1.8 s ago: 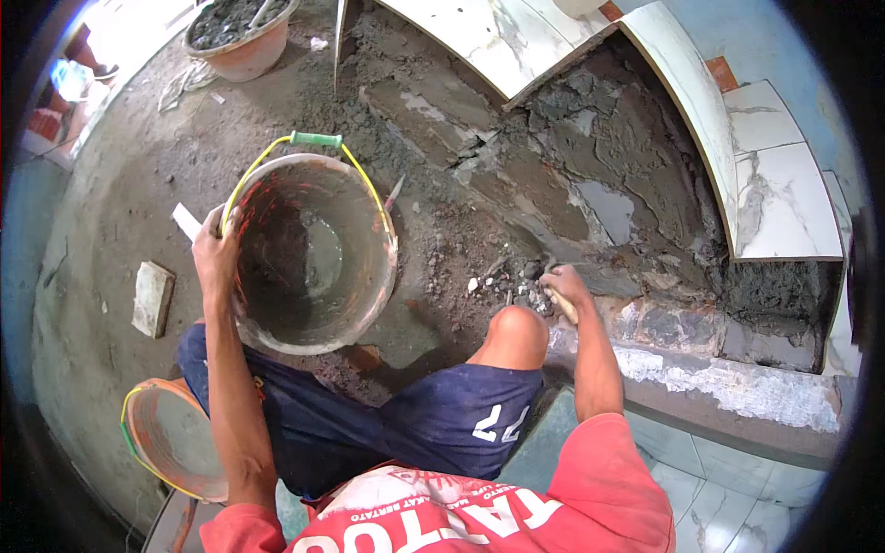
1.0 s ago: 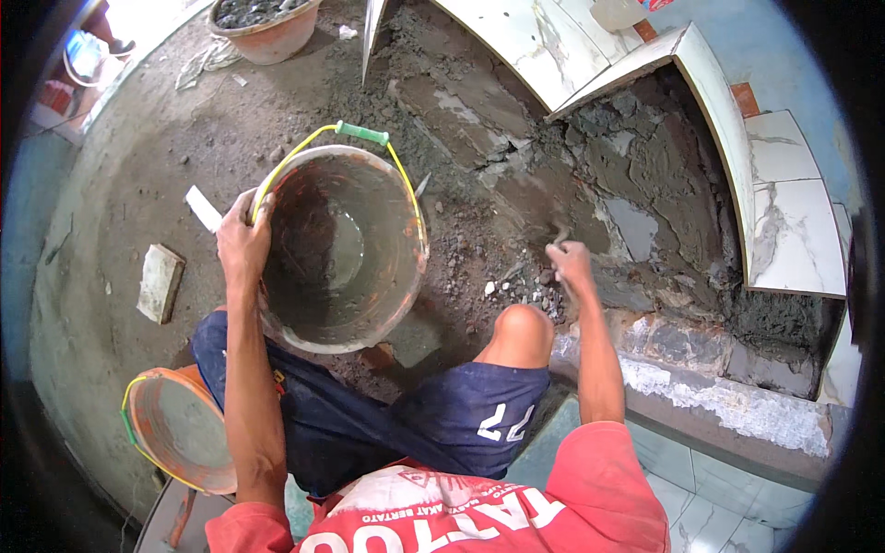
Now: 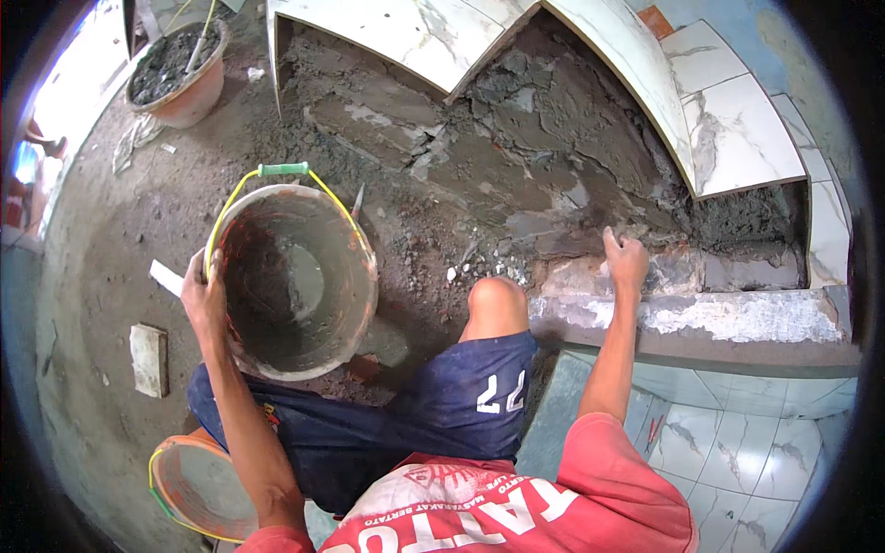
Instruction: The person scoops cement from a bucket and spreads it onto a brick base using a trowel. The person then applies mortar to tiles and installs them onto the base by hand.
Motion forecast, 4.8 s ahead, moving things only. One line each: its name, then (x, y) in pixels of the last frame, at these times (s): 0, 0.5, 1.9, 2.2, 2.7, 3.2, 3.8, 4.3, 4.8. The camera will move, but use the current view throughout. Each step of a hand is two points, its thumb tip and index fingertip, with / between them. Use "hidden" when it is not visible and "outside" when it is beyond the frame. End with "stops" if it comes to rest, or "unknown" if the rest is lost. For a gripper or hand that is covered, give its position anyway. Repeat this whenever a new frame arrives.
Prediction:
steel trowel with wooden handle: (608, 238) (541, 216) (547, 229) (338, 285) (317, 310) (342, 309) (349, 306) (345, 313) (547, 283)
cement-coated orange bucket with yellow handle and green grip: (292, 281) (288, 281) (326, 265) (312, 285) (316, 291) (319, 288) (354, 287) (336, 276) (273, 264)
left hand: (217, 251)/(209, 247) (213, 251)/(206, 248) (254, 255)/(249, 229) (249, 274)/(249, 230) (260, 273)/(266, 230) (263, 276)/(262, 233) (300, 280)/(300, 237) (275, 254)/(269, 234) (206, 274)/(196, 243)
right hand: (605, 228)/(611, 241) (535, 212)/(536, 233) (527, 274)/(524, 276) (362, 277)/(362, 268) (322, 311)/(316, 291) (353, 310)/(349, 300) (356, 313)/(350, 307) (386, 343)/(378, 323) (517, 314)/(523, 309)

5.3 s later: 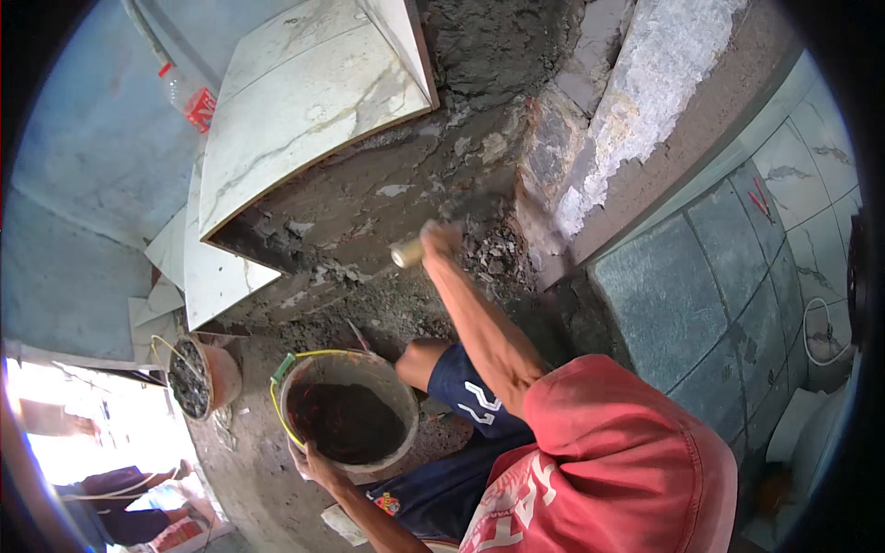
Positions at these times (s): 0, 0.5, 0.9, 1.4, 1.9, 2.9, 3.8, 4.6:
steel trowel with wooden handle: (440, 238) (449, 237) (442, 226) (434, 244) (380, 288) (395, 401) (475, 231) (422, 181)
left hand: (315, 440)/(296, 423) (304, 430)/(288, 412) (299, 428)/(285, 411) (302, 427)/(287, 408) (303, 433)/(289, 420) (321, 432)/(305, 409) (297, 435)/(285, 421) (299, 428)/(288, 414)
right hand: (434, 235)/(444, 230) (447, 238)/(452, 235) (434, 223)/(447, 216) (413, 256)/(431, 249) (376, 322)/(387, 315) (398, 414)/(395, 412) (458, 243)/(466, 248) (408, 230)/(418, 226)

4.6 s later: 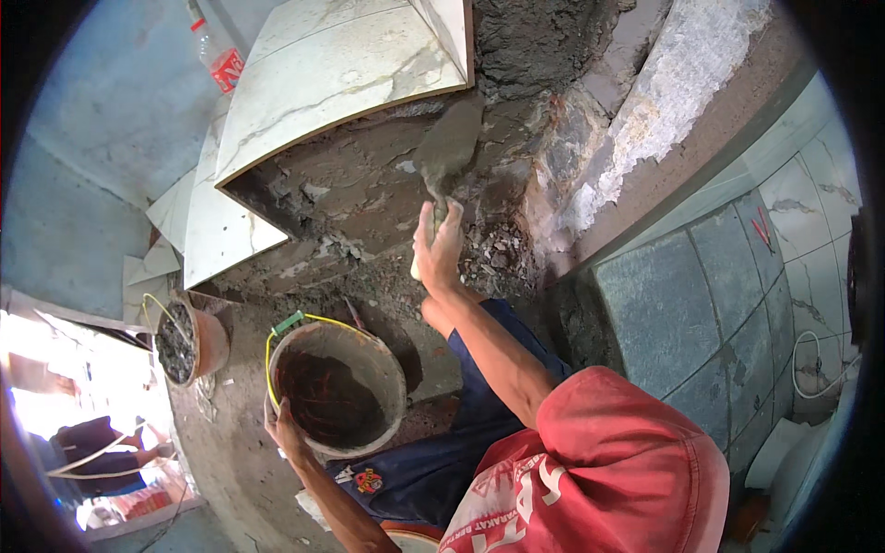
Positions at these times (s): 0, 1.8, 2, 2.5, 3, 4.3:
steel trowel with wooden handle: (445, 163) (483, 303) (471, 307) (481, 302) (544, 374) outside
cement-coated orange bucket with yellow handle and green grip: (336, 388) (293, 455) (256, 535) outside outside outside
left hand: (286, 400)/(276, 384) (338, 498)/(335, 504) outside/(318, 551) outside (336, 499)/(331, 495) (173, 355)/(166, 357)
right hand: (425, 208)/(435, 206) (541, 327)/(536, 312) (534, 314)/(530, 295) (526, 308)/(517, 288) (581, 409)/(595, 394) outside

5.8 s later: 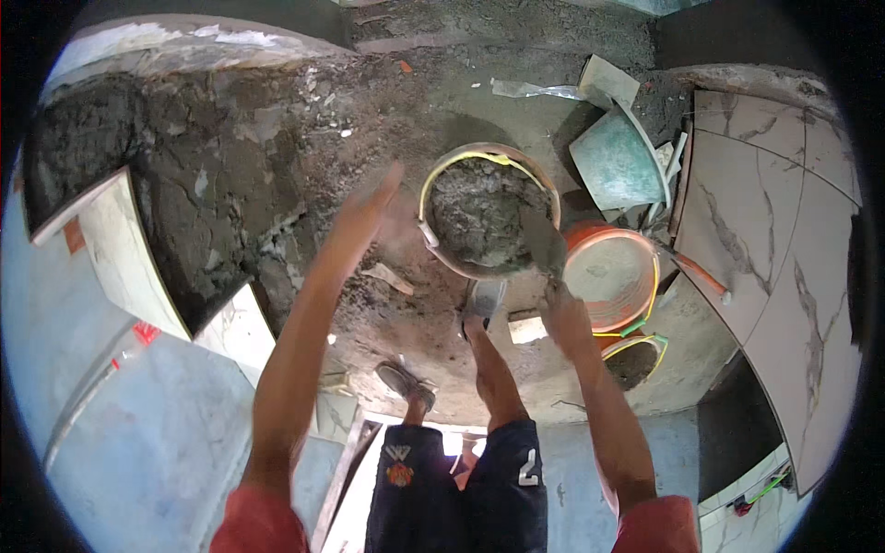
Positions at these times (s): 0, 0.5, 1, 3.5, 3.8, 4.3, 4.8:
steel trowel with wooden handle: (546, 253) (547, 252) (547, 251) (254, 325) (451, 274) (515, 257) (391, 222)
left hand: (389, 183)/(401, 206) (124, 229)/(115, 219) (132, 212)/(125, 203) (154, 249)/(141, 226) (148, 256)/(131, 234) (149, 262)/(135, 237) (167, 246)/(153, 222)
right hand: (537, 304)/(541, 290) (546, 266)/(550, 251) (538, 267)/(545, 256) (274, 353)/(282, 340) (441, 332)/(458, 326) (495, 288)/(500, 287) (351, 269)/(361, 265)

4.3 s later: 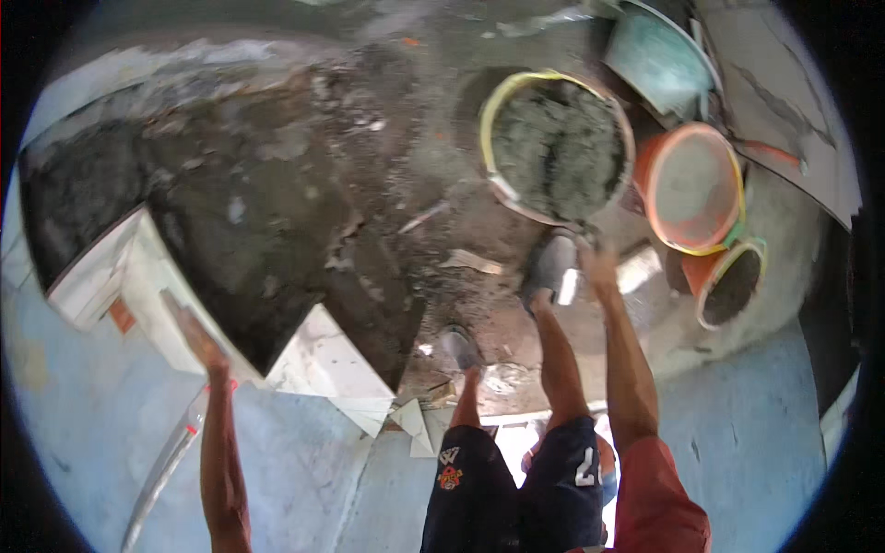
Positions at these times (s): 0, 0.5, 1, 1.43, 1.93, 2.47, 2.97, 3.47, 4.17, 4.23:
steel trowel with wooden handle: (586, 200) (448, 199) (619, 234) (613, 199) (372, 288) (593, 176) (620, 203) (368, 278) (582, 207) (577, 195)
left hand: (191, 317)/(170, 297) (205, 293)/(185, 274) (192, 307)/(175, 290) (206, 296)/(188, 277) (191, 299)/(175, 279) (196, 305)/(178, 284) (199, 304)/(181, 285) (184, 305)/(168, 286) (195, 313)/(174, 289) (189, 324)/(167, 294)
right hand: (579, 240)/(582, 239) (421, 264)/(430, 257) (586, 261)/(593, 261) (610, 250)/(610, 258) (367, 333)/(374, 332) (583, 208)/(591, 202) (602, 248)/(598, 246) (372, 323)/(376, 313) (578, 211)/(584, 203) (575, 227)/(577, 224)

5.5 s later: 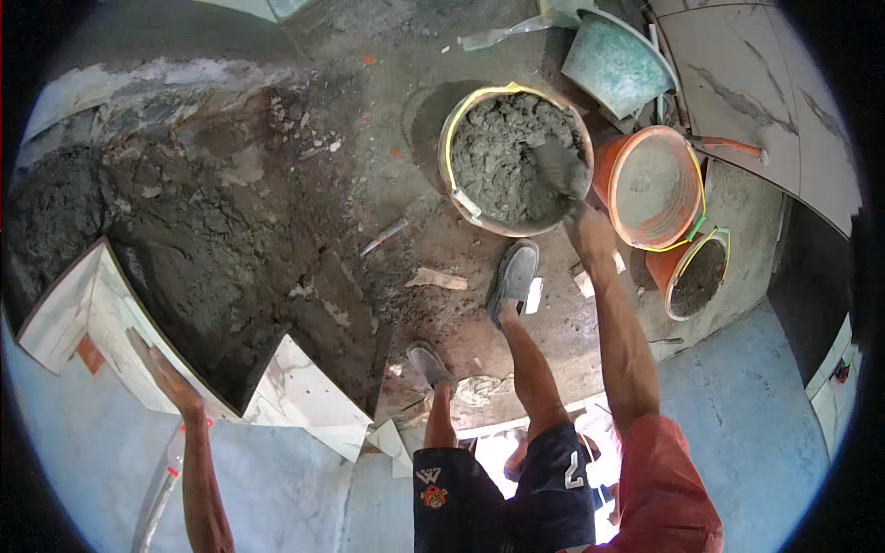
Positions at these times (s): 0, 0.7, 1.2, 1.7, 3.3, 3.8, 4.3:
steel trowel with wooden handle: (563, 176) (525, 208) (565, 206) (297, 238) (579, 166) (328, 332) (517, 207)
left hand: (151, 351)/(133, 330) (147, 358)/(128, 336) (156, 347)/(137, 326) (158, 346)/(138, 325) (119, 325)/(105, 305) (128, 320)/(112, 299) (118, 319)/(104, 301)
right hand: (563, 224)/(572, 218) (528, 251)/(529, 251) (555, 252)/(553, 259) (321, 289)/(330, 278) (521, 228)/(527, 216) (362, 385)/(364, 362) (498, 217)/(507, 215)

